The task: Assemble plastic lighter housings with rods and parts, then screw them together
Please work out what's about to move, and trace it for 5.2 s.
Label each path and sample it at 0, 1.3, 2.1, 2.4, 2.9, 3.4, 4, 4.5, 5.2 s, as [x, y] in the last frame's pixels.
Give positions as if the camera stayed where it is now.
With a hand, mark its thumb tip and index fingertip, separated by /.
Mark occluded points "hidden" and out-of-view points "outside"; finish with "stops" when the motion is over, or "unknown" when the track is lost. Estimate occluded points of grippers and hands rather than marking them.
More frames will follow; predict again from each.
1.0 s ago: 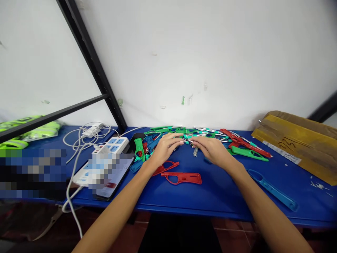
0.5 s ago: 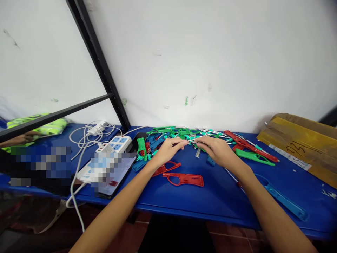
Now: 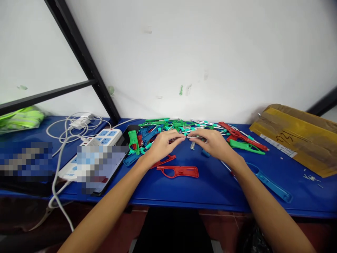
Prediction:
left hand: [185, 138]/[187, 139] [182, 139]/[184, 137] [183, 141]/[187, 138] [184, 140]/[187, 133] [183, 139]/[185, 136] [182, 137]/[183, 145] [183, 138]/[187, 155] [184, 136]/[186, 142] [185, 138]/[185, 141]
right hand: [190, 138]/[187, 137] [188, 138]/[183, 136] [185, 139]/[184, 141] [189, 137]/[190, 143] [188, 139]/[179, 130] [191, 142]/[182, 138] [196, 147]/[180, 138] [190, 142]/[184, 136] [188, 142]/[188, 142]

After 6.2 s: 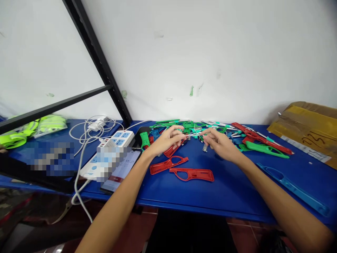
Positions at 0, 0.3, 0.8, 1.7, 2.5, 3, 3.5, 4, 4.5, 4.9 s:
red lighter housing half: [194, 174] [194, 174] [194, 174] [203, 171] [207, 172] [207, 172] [207, 172] [207, 172] [206, 171] [203, 173]
metal rod with teal collar and wires: [206, 138] [215, 149] [214, 150] [246, 218] [198, 167] [193, 163] [192, 171] [186, 166] [185, 169] [183, 171]
left hand: [186, 135]/[187, 131] [185, 134]/[188, 130] [185, 134]/[183, 122] [226, 203]/[229, 180] [192, 173]/[193, 168] [186, 167]/[189, 164] [186, 172]/[191, 168] [183, 168]/[184, 168] [185, 172]/[188, 167] [186, 172]/[186, 171]
right hand: [203, 136]/[200, 137] [200, 137]/[200, 137] [205, 130]/[206, 130] [260, 185]/[249, 174] [213, 182]/[211, 164] [212, 174]/[202, 163] [211, 173]/[207, 162] [202, 167]/[198, 167] [199, 168]/[195, 170] [196, 168]/[193, 171]

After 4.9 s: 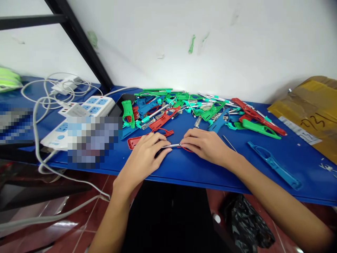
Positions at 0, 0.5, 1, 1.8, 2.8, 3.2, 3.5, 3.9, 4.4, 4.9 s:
red lighter housing half: [191, 149] [187, 148] [190, 150] [196, 152] [195, 155] [197, 153] [197, 153] [197, 154] [195, 154] [199, 155]
metal rod with teal collar and wires: [168, 146] [163, 149] [171, 147] [164, 164] [158, 164] [160, 163] [162, 159] [166, 157] [166, 151] [165, 148]
left hand: [171, 148]/[172, 146] [175, 148]/[176, 147] [180, 148]/[179, 149] [176, 150]/[175, 151] [179, 151]/[182, 148] [183, 152]/[183, 151] [189, 150]/[182, 151] [188, 148]/[181, 152] [186, 146]/[181, 146] [189, 145]/[189, 147]
right hand: [183, 145]/[180, 147] [180, 149]/[178, 145] [179, 155]/[175, 144] [204, 148]/[198, 137] [201, 155]/[194, 150] [201, 153]/[194, 149] [201, 153]/[195, 151] [202, 152]/[195, 152] [200, 154]/[194, 150] [206, 153]/[200, 150]

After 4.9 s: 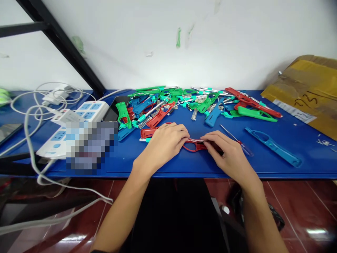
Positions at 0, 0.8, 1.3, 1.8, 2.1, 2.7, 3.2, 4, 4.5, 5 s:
metal rod with teal collar and wires: [163, 140] [162, 156] [162, 156] [162, 156] [162, 156] [162, 156] [162, 156] [161, 143] [164, 147] [171, 146]
left hand: [188, 137]/[188, 139] [183, 101]/[187, 103] [191, 105]/[191, 107] [186, 92]/[192, 81] [185, 135]/[188, 135] [188, 148]/[193, 144] [186, 145]/[188, 140] [184, 146]/[182, 147] [183, 146]/[180, 147] [184, 142]/[181, 144]
right hand: [205, 142]/[199, 141] [205, 143]/[198, 138] [203, 142]/[197, 138] [203, 144]/[195, 141] [203, 145]/[196, 143] [203, 146]/[195, 143] [203, 145]/[197, 148] [201, 148]/[195, 145] [201, 148]/[198, 149] [203, 148]/[197, 149]

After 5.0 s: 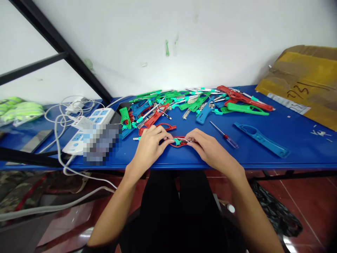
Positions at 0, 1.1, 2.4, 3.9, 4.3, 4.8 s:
red lighter housing half: [184, 142] [188, 142] [184, 142] [178, 142] stops
metal rod with teal collar and wires: [152, 139] [151, 140] [148, 141] [145, 141] stops
left hand: [173, 139]/[172, 141] [180, 138]/[175, 142] [177, 138]/[174, 141] [170, 139]/[172, 139] [166, 137]/[167, 139] [171, 143]/[173, 137]
right hand: [188, 142]/[183, 144] [188, 144]/[188, 145] [188, 141]/[187, 146] [178, 142]/[175, 139] stops

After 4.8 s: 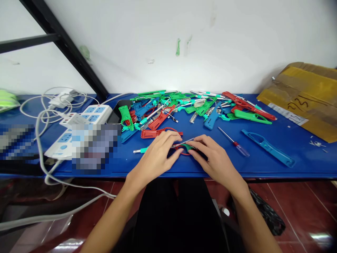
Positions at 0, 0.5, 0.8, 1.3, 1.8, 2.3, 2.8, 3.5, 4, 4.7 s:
red lighter housing half: [189, 150] [187, 151] [188, 151] [193, 151] [193, 149] [195, 155] [193, 150] stops
left hand: [182, 149]/[183, 142] [185, 154]/[183, 146] [183, 153]/[184, 147] [185, 147]/[182, 145] [186, 148]/[182, 147] [187, 145]/[183, 144] stops
right hand: [191, 150]/[184, 145] [191, 150]/[184, 145] [190, 150]/[186, 144] [198, 149]/[197, 148] [197, 150]/[197, 150] [198, 147]/[198, 149] [198, 149]/[197, 151] stops

